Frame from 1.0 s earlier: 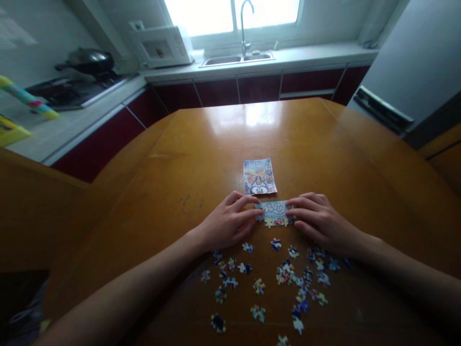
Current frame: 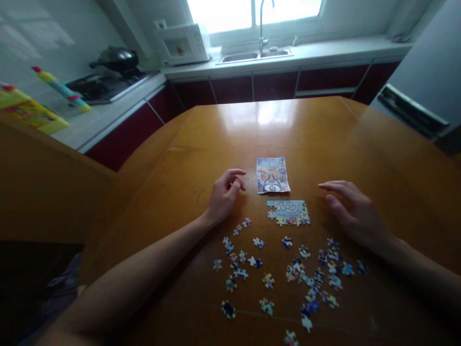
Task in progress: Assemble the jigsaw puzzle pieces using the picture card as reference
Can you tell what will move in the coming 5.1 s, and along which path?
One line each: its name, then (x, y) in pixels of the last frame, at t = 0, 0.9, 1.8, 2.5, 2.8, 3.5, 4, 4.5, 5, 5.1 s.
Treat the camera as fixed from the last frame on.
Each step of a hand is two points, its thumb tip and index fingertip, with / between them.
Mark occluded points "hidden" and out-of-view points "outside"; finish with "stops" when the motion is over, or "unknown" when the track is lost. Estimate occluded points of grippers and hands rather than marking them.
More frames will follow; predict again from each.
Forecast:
pale green and navy puzzle piece: (304, 252) (304, 252) (304, 252) (304, 252) (304, 252) (304, 252) (303, 250) (297, 248) (298, 243) (299, 242)
left hand: (241, 179)/(246, 175) (238, 177)/(246, 187) (232, 225)/(237, 228) (238, 227)/(242, 230) (238, 227)/(242, 231) (238, 228)/(242, 232) (239, 228)/(243, 232) (266, 252)/(271, 244) (270, 228)/(272, 231) (264, 220)/(267, 225)
right hand: (329, 197)/(320, 188) (341, 189)/(332, 186) (341, 208)/(345, 220) (337, 221)/(337, 225) (328, 233)/(326, 236) (327, 235)/(324, 238) (311, 255)/(308, 255) (306, 253)/(305, 253) (305, 245)/(307, 251) (306, 246)/(306, 249)

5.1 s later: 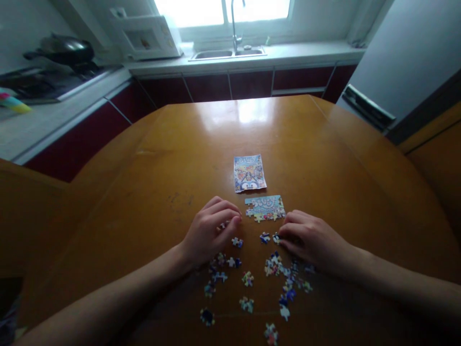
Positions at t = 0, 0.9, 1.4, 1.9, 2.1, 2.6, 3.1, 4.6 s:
left hand: (239, 220)/(243, 225) (232, 208)/(234, 215) (216, 187)/(218, 196) stops
right hand: (282, 240)/(283, 243) (305, 209)/(301, 212) (314, 221)/(310, 224) (316, 224)/(316, 228) (314, 223)/(315, 228) (315, 229)/(313, 232) (291, 238)/(290, 234) (282, 258)/(277, 259)

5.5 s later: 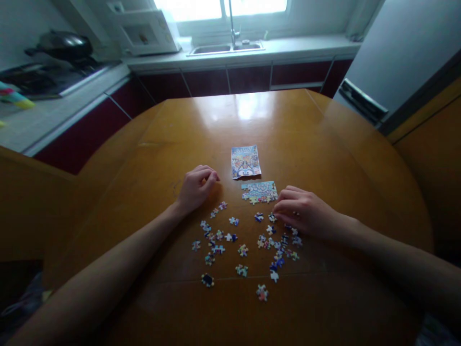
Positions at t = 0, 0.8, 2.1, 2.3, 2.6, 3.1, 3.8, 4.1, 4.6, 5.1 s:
left hand: (216, 174)/(218, 182) (216, 173)/(218, 183) (220, 203)/(223, 198) (207, 253)/(213, 253) (201, 280)/(207, 284) (203, 289)/(206, 292) (197, 249)/(197, 247) (206, 239)/(206, 237) (245, 262)/(246, 263) (242, 276)/(240, 274)
right hand: (277, 216)/(278, 218) (288, 183)/(285, 185) (300, 164)/(296, 171) (298, 165)/(296, 171) (298, 167)/(294, 172) stops

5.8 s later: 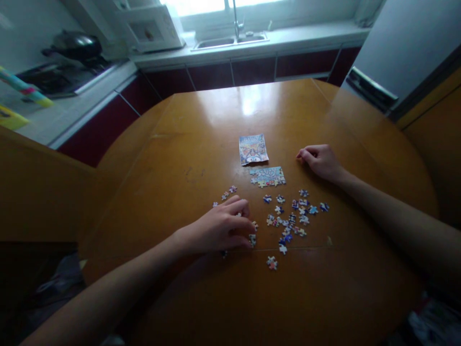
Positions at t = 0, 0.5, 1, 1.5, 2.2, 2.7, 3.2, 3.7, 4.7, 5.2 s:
pink and pale blue puzzle piece: (272, 262) (273, 265) (263, 250) stops
navy and white puzzle piece: hidden hidden hidden hidden (304, 199) (304, 199) (304, 199) (301, 197) (296, 188) (298, 192)
left hand: (252, 246)/(255, 234) (273, 267)/(279, 261) (266, 229)/(278, 227) (298, 231)/(306, 228) (282, 212)/(293, 210) (279, 203)/(286, 202) (249, 182)/(255, 183) (236, 185)/(241, 188) (240, 188)/(244, 192) (241, 189)/(244, 193)
right hand: (301, 152)/(297, 160) (300, 152)/(297, 160) (299, 151)/(297, 161) (298, 152)/(297, 161) (300, 157)/(296, 160) (308, 191)/(306, 192) (307, 193)/(302, 195) (307, 200)/(303, 200) (298, 187)/(296, 190) (297, 187)/(297, 190)

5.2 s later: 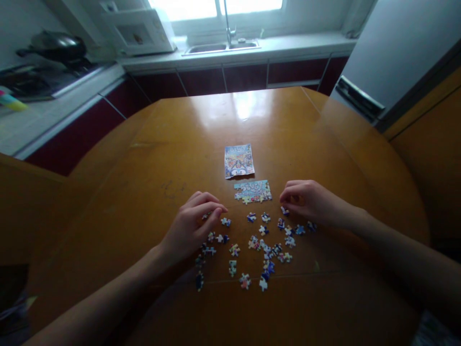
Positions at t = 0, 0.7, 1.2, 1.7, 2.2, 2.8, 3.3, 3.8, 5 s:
pale green and navy puzzle piece: (266, 217) (266, 217) (266, 217) (266, 217) (269, 213) (286, 198) stops
left hand: (221, 210)/(226, 214) (242, 243)/(251, 222) (234, 226)/(242, 219) (230, 225)/(239, 221) (231, 224)/(240, 222) (230, 225)/(239, 222) (220, 214)/(226, 209) (204, 204)/(204, 204) (215, 210)/(219, 210)
right hand: (284, 205)/(284, 208) (282, 199)/(281, 203) (278, 209)/(274, 212) (274, 213)/(273, 216) (274, 214)/(273, 216) (292, 199)/(288, 198) (286, 205)/(283, 209) (288, 187)/(289, 190) (289, 182)/(290, 185)

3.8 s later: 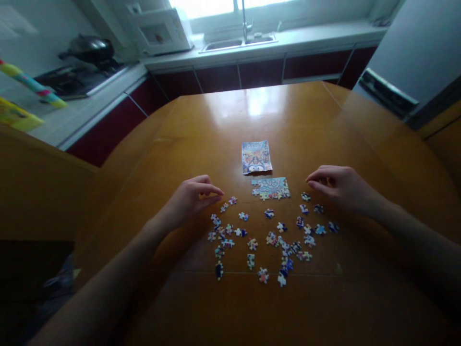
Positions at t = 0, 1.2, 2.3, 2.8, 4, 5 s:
left hand: (223, 197)/(223, 197) (233, 204)/(236, 203) (224, 205)/(225, 206) (218, 206)/(216, 205) (213, 215)/(207, 214) (206, 215)/(209, 212)

